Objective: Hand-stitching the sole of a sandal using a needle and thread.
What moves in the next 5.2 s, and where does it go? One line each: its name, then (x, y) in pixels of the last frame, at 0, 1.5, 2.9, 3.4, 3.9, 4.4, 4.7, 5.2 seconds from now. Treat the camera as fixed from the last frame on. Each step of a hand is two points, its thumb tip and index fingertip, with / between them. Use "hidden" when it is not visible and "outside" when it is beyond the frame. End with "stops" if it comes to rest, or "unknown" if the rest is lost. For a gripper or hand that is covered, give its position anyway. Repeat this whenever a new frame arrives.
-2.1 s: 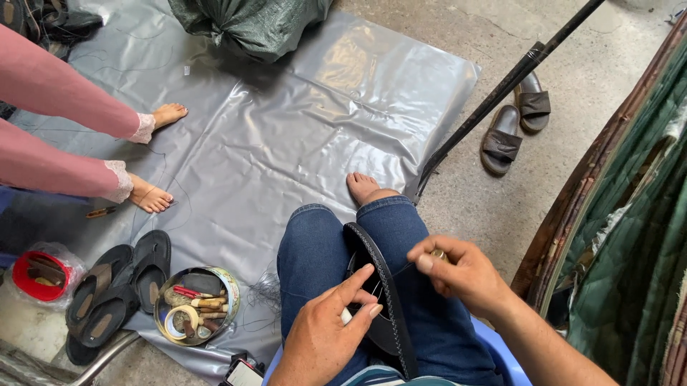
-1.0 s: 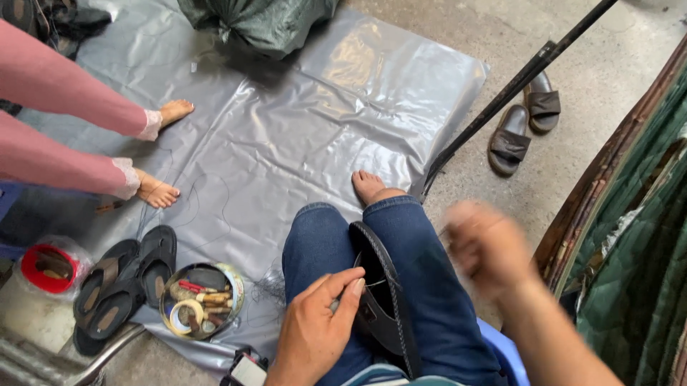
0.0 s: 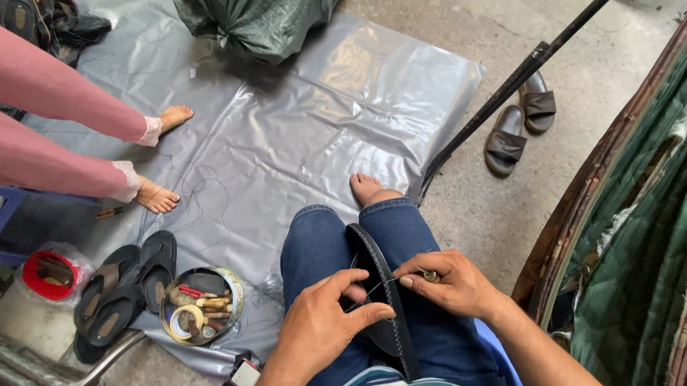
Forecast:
wooden-handled stitching awl: (429, 277) hidden (393, 270) (393, 269) (415, 258) (427, 260) (435, 262) (448, 265)
strand of stitching thread: (376, 286) hidden (379, 284) (380, 279) (400, 269) (409, 273) (414, 276) (340, 279)
left hand: (391, 308)/(370, 277) (388, 294)/(382, 285) (365, 297)/(361, 299) (371, 277)/(365, 264) (372, 277)/(389, 255) (392, 288)/(383, 245) (371, 287)/(375, 280) (286, 285)/(259, 266)
right hand: (402, 280)/(394, 277) (418, 277)/(389, 272) (413, 277)/(395, 270) (411, 277)/(395, 267) (451, 265)/(418, 248) (442, 256)/(435, 207) (660, 182)/(620, 147) (425, 266)/(415, 240)

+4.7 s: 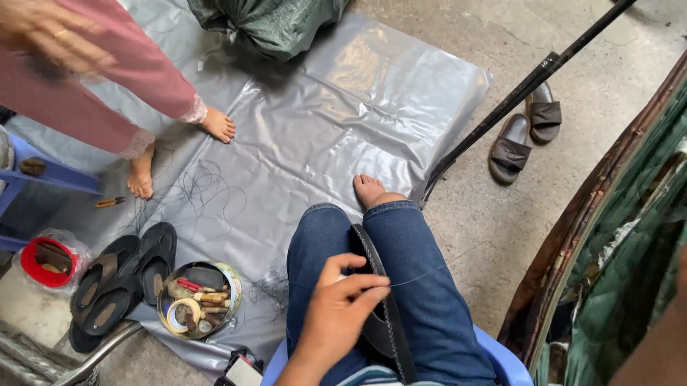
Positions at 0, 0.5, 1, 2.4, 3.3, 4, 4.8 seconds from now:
black thong sandal with stitched edge: (386, 303) (381, 299) (416, 276) (359, 311) (359, 309) (359, 303) (354, 303)
wooden-handled stitching awl: (440, 266) (453, 270) (460, 256) (390, 296) hidden hidden hidden
strand of stitching thread: (419, 279) (344, 278) hidden hidden hidden hidden hidden
left hand: (375, 288)/(379, 281) (290, 282)/(264, 262) (447, 307)/(445, 298) (373, 310)/(331, 265) (358, 315)/(335, 274) (361, 307)/(353, 268) (350, 301)/(348, 266)
right hand: (673, 197)/(634, 161) (430, 269)/(420, 243) (437, 259)/(432, 250) (366, 303)/(354, 274) (378, 304)/(350, 294) (378, 302)/(360, 288) (364, 294)/(353, 283)

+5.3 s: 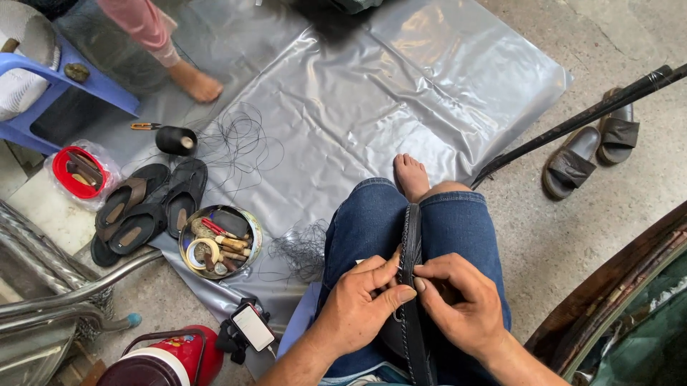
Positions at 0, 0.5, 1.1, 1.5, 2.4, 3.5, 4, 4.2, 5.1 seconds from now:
black thong sandal with stitched edge: (410, 292) (410, 300) (405, 301) (404, 298) (402, 301) (403, 295) (409, 300) (399, 297) (379, 268)
wooden-handled stitching awl: hidden (401, 283) (393, 281) (390, 279) (419, 284) (430, 278) hidden hidden (449, 315)
strand of stitching thread: hidden hidden (376, 301) (376, 278) (406, 286) hidden (496, 284) (462, 314) (513, 323)
left hand: (410, 290)/(410, 251) (391, 317)/(383, 262) (360, 326)/(362, 330) (363, 282)/(358, 262) (385, 297)/(397, 268) (417, 317)/(399, 269) (398, 309)/(392, 274) (373, 299)/(365, 266) (336, 289)/(327, 259)
right hand: (419, 280)/(415, 272) (419, 303)/(412, 285) (409, 298)/(400, 282) (405, 297)/(398, 279) (455, 312)/(426, 276) (407, 269)/(401, 260) (571, 266)/(562, 277) (531, 289)/(535, 279) (426, 314)/(422, 279)

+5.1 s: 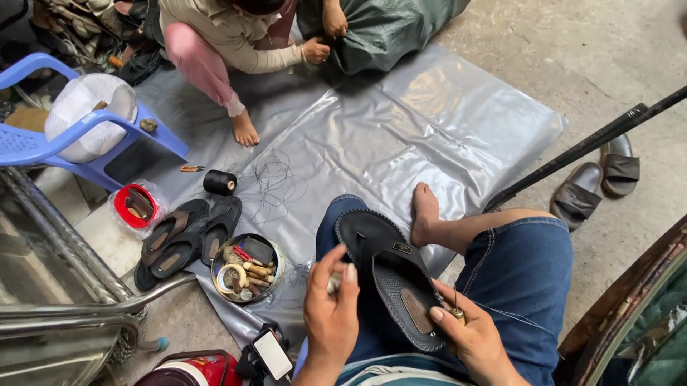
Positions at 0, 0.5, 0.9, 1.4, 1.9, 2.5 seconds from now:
black thong sandal with stitched edge: (393, 279) (375, 266) (315, 249) (180, 251) (166, 262) (166, 262)
wooden-handled stitching awl: (455, 312) (433, 305) (449, 280) (481, 272) (488, 272) hidden
strand of stitching thread: (513, 316) (492, 294) hidden hidden hidden hidden
left hand: (352, 271)/(345, 248) (397, 317)/(386, 298) (319, 279)/(321, 274) (182, 244)/(202, 246) (258, 296)/(260, 278) (376, 315)/(374, 266)
right hand: (433, 309)/(430, 282) (415, 309)/(409, 274) (431, 275)/(422, 258) (409, 126)/(423, 142) (400, 124)/(414, 146) (418, 134)/(430, 147)

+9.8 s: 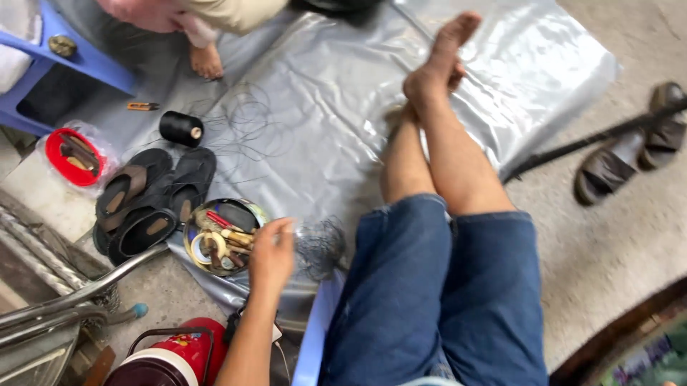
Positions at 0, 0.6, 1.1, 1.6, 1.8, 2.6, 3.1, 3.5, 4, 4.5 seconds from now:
tangle of thread scraps: (319, 247) (321, 239) (218, 212) (383, 260) (443, 251) (491, 255) (489, 250) (489, 250) (472, 258) (472, 255)
left hand: (298, 236)/(301, 225) (308, 247)/(305, 236) (211, 200)/(225, 200) (319, 322)/(348, 289) (255, 290)/(276, 244) (279, 293)/(270, 306) (302, 280)/(301, 277) (252, 276)/(241, 277) (250, 272)/(256, 266) (237, 265)/(250, 269)
right hand: (455, 73)/(470, 55) (430, 60)/(451, 14) (436, 63)/(450, 18) (429, 63)/(459, 14) (413, 81)/(445, 20) (405, 73)/(433, 23) (395, 77)/(431, 34) (403, 75)/(436, 21) (404, 64)/(435, 29) (441, 61)/(455, 22)

